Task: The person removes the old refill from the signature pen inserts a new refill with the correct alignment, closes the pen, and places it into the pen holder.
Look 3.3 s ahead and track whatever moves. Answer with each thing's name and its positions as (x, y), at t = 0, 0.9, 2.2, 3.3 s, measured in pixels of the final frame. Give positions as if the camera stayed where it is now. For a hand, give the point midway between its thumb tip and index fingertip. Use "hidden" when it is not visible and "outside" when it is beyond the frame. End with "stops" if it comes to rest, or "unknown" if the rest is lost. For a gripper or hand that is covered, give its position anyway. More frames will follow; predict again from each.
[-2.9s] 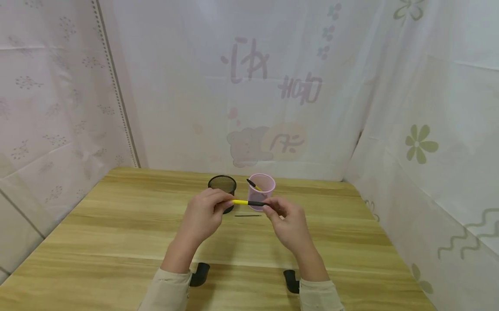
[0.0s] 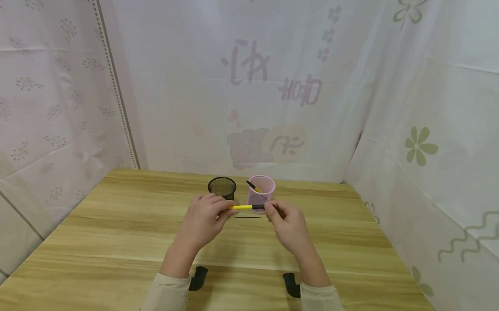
yellow pen with black grip: (247, 207) (254, 200) (264, 188) hidden
right hand: (273, 208) (281, 196) (269, 178) (258, 187)

